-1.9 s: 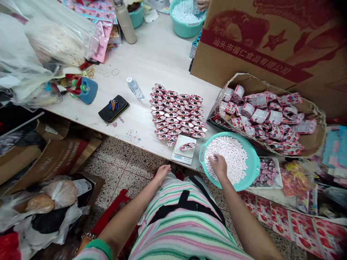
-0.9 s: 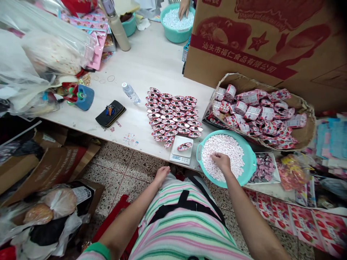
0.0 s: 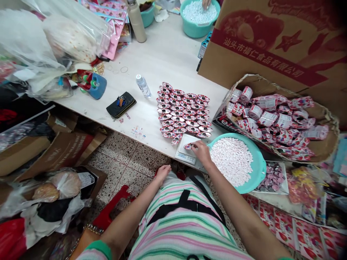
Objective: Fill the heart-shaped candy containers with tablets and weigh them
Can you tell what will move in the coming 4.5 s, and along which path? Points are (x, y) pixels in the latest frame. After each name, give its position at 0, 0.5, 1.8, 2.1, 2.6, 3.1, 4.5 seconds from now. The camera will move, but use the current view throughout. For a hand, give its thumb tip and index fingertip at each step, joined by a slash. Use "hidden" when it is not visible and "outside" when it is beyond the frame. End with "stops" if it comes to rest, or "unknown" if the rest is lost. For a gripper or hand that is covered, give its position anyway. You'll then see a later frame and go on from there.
pink heart-shaped candy container: (190, 146) (192, 145) (192, 145) (192, 145) (192, 145) (192, 145) (143, 115)
left hand: (171, 165)/(171, 168) (174, 163)/(174, 166) (175, 163)/(174, 166) (172, 163)/(172, 166) (173, 162)/(173, 165) (177, 154)/(175, 158) (146, 118)/(143, 114)
right hand: (193, 147)/(191, 145) (213, 149)/(211, 147) (215, 151)/(215, 153) (198, 141)/(196, 143) (219, 152)/(214, 155) (235, 169)/(229, 168) (230, 170)/(227, 172)

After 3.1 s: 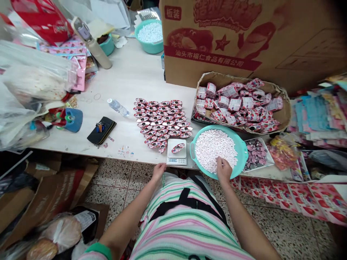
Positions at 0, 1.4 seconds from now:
pink heart-shaped candy container: (178, 148) (125, 134)
left hand: (167, 161)/(167, 165) (129, 137)/(125, 134)

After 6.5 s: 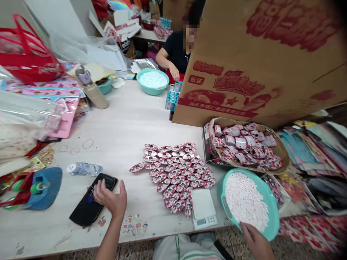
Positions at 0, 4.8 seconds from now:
left hand: (123, 182)/(105, 179) (162, 203)/(170, 200)
right hand: (242, 227)/(239, 228) (183, 215)/(180, 207)

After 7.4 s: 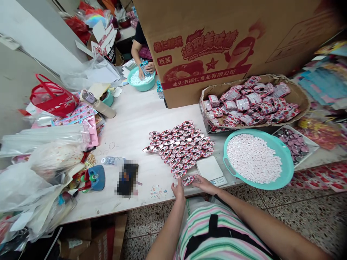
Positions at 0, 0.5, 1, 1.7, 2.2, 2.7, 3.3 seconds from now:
pink heart-shaped candy container: (188, 181) (187, 173) (190, 170) hidden hidden hidden hidden
left hand: (180, 177)/(175, 181) (189, 175)/(186, 172) (196, 170)/(192, 173) (260, 108)/(260, 104) (293, 114)/(291, 102) (272, 114)/(265, 111) (254, 121)/(243, 121)
right hand: (192, 185)/(189, 177) (223, 173)/(220, 169) (258, 155)/(254, 153) (303, 119)/(300, 114) (300, 113)/(296, 111) (267, 105)/(272, 107) (268, 136)/(261, 133)

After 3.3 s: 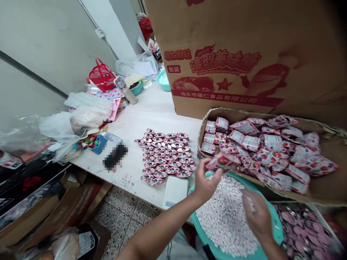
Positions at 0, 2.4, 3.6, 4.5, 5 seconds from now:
pink heart-shaped candy container: (223, 162) (218, 202) (227, 218) (232, 219) (235, 222)
handful of white candy tablets: hidden (274, 240) (248, 224) (258, 230) (259, 231)
left hand: (221, 170)/(215, 163) (227, 211)/(220, 195) (229, 231)/(234, 217) (237, 235)/(240, 220) (239, 234)/(242, 220)
right hand: (246, 198)/(243, 190) (279, 233)/(264, 225) (257, 218)/(253, 219) (266, 219)/(258, 220) (272, 220)/(261, 225)

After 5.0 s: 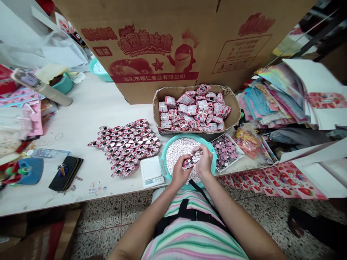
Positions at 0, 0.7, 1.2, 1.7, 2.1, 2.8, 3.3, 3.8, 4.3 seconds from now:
pink heart-shaped candy container: (190, 162) (191, 162) (180, 162) (150, 169) stops
handful of white candy tablets: (197, 155) (200, 154) (208, 157) (205, 166) (203, 170) (199, 169) (195, 170) hidden hidden
left hand: (191, 166)/(190, 158) (194, 167)/(191, 159) (184, 166)/(179, 159) (153, 171)/(146, 168) (152, 170)/(146, 166) (149, 193)/(139, 187) (147, 193)/(138, 188) (140, 194)/(133, 188) (123, 203)/(115, 198)
right hand: (201, 146)/(197, 152) (202, 146)/(200, 154) (210, 149)/(212, 157) (204, 157)/(206, 163) (202, 161)/(202, 166) (197, 162)/(197, 165) (192, 166)/(192, 164) (182, 169)/(181, 167) (156, 168)/(158, 171)

